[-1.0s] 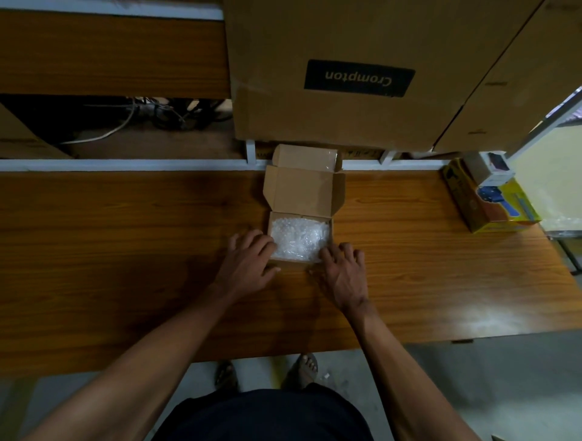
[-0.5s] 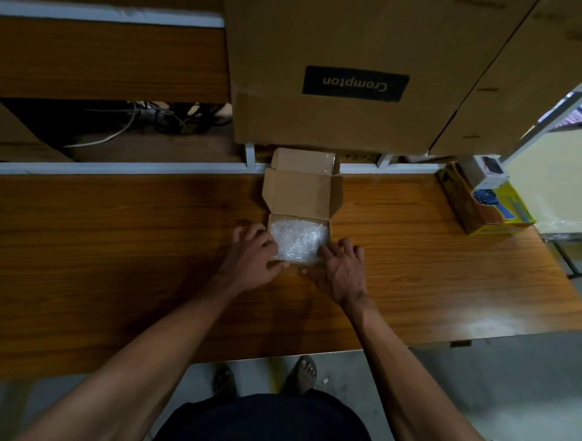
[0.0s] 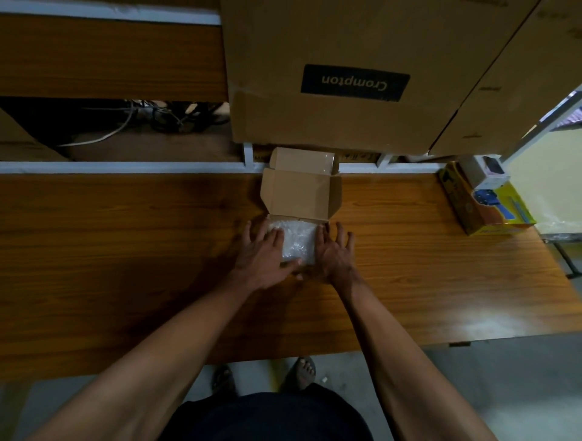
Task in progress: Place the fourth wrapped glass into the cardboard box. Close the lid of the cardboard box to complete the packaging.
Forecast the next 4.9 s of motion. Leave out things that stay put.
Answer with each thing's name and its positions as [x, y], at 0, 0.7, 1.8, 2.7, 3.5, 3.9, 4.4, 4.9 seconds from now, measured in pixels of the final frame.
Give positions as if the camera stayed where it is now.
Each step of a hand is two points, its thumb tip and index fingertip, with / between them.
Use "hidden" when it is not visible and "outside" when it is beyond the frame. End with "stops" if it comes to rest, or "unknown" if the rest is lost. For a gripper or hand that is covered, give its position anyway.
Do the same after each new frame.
small brown cardboard box with hinged lid: [298, 229] [298, 229] [298, 229] [296, 231] [300, 242] [299, 249] stops
left hand: [302, 257]/[281, 226] [300, 251]/[285, 221] [276, 270]/[273, 262] [257, 181]/[256, 191] [253, 203]/[262, 210] [272, 240]/[266, 232] [272, 257]/[260, 252] [270, 258]/[259, 259]
right hand: [297, 276]/[323, 223] [292, 281]/[322, 225] [322, 277]/[320, 263] [349, 188]/[329, 192] [345, 199]/[322, 217] [325, 241]/[329, 237] [320, 257]/[329, 251] [323, 255]/[331, 254]

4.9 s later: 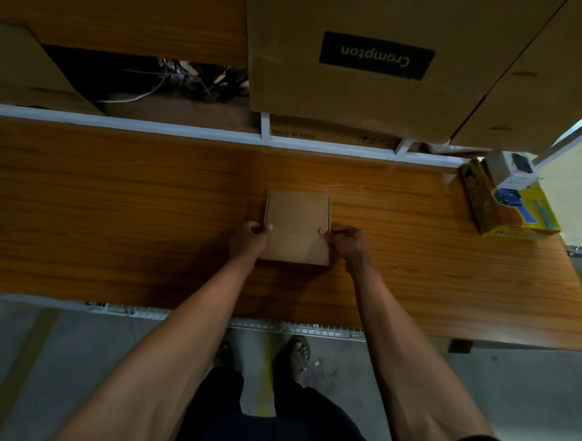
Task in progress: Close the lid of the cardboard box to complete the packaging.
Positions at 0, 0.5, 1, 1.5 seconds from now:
left hand: [269, 224]/[259, 225] [264, 242]/[259, 233] [265, 243]/[260, 214] [264, 241]/[277, 222]
right hand: [321, 230]/[330, 231] [321, 254]/[331, 240] [320, 249]/[322, 224] [314, 249]/[319, 219]

